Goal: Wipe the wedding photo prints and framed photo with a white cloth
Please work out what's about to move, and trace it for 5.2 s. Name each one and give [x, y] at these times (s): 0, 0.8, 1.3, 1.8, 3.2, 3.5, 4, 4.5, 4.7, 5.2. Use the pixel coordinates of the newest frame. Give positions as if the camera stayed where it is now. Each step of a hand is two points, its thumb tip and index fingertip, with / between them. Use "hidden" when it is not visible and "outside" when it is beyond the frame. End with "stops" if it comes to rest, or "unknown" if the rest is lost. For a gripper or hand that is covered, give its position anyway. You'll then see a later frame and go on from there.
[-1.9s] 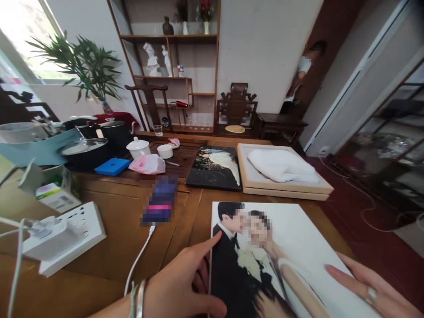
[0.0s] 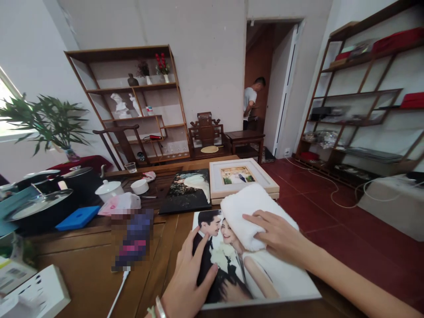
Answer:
white wedding portrait print: [244, 256] [240, 258] [238, 257] [234, 259] [238, 261] [237, 260] [236, 259] [238, 262] [237, 260] [236, 257]
white cloth: [255, 215] [258, 213] [258, 212] [271, 253] [255, 224] [256, 220] [259, 259] [245, 216] [251, 233] [264, 252]
right hand: [263, 233]/[257, 241] [246, 243]/[245, 243] [249, 240]/[242, 234] [281, 308]/[268, 305] [249, 260]/[244, 252] [249, 249]/[244, 243] outside/[253, 314] [236, 242]/[230, 236] [247, 272]/[239, 264] [273, 306]/[266, 303]

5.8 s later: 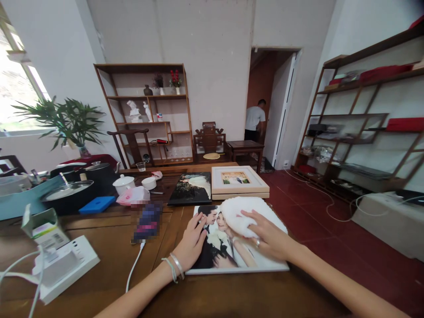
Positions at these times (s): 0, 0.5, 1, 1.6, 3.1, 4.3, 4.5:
white cloth: [250, 217] [255, 234] [255, 220] [250, 222] [247, 231] [244, 224] [242, 213]
right hand: [249, 238]/[247, 238] [259, 267]/[256, 266] [251, 242]/[248, 242] [246, 244]/[243, 243] [244, 261]/[241, 260] [240, 248]/[236, 245] [232, 231]/[229, 228]

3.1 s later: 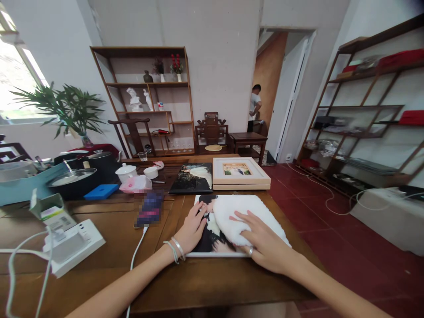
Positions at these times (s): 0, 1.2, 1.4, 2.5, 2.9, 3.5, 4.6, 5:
white cloth: [246, 219] [244, 213] [243, 202] [242, 238] [249, 205] [235, 250] [230, 200] [261, 206]
left hand: [205, 219]/[209, 206] [204, 219]/[208, 207] [204, 220]/[209, 207] [203, 219]/[210, 207] [202, 219]/[209, 207] [203, 210]/[209, 204] [209, 223]/[217, 213] [208, 223]/[215, 212]
right hand: [243, 247]/[239, 245] [239, 235]/[235, 232] [232, 219]/[229, 216] [231, 268]/[224, 262] [241, 222]/[235, 219] [238, 294]/[225, 291] [223, 208]/[223, 216] [255, 220]/[253, 220]

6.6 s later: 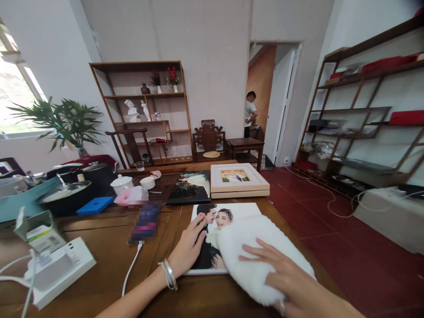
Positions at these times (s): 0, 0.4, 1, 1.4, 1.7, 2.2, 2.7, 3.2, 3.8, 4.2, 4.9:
white cloth: [260, 255] [250, 218] [254, 225] [256, 247] [246, 211] [250, 232] [241, 218] [244, 248] [237, 209] [244, 253] [241, 225]
right hand: [276, 293]/[262, 299] [252, 241]/[250, 244] [256, 250]/[250, 252] [264, 281]/[256, 285] [241, 228]/[239, 231] [248, 261]/[239, 259] [240, 242]/[235, 239] [245, 286]/[233, 281] [228, 225]/[222, 226] [242, 295]/[227, 288] [231, 246]/[223, 243]

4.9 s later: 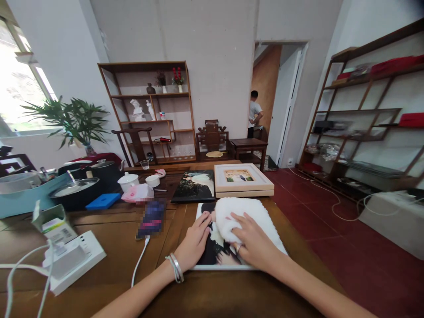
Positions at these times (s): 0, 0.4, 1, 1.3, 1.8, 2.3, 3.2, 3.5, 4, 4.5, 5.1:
white cloth: [246, 223] [240, 255] [238, 209] [219, 208] [261, 209] [258, 242] [263, 254] [251, 217] [257, 233] [249, 222] [252, 235]
left hand: [209, 228]/[215, 216] [209, 222]/[215, 215] [213, 233]/[221, 223] [214, 232]/[221, 226] [213, 232]/[220, 221] stops
right hand: [237, 243]/[228, 240] [255, 297]/[238, 299] [229, 218]/[231, 226] [212, 216]/[217, 224] [257, 221]/[260, 228] [262, 275]/[259, 276] [263, 297]/[261, 293] [249, 238]/[254, 241] [248, 258]/[252, 261] [243, 242]/[242, 243] [254, 266]/[245, 265]

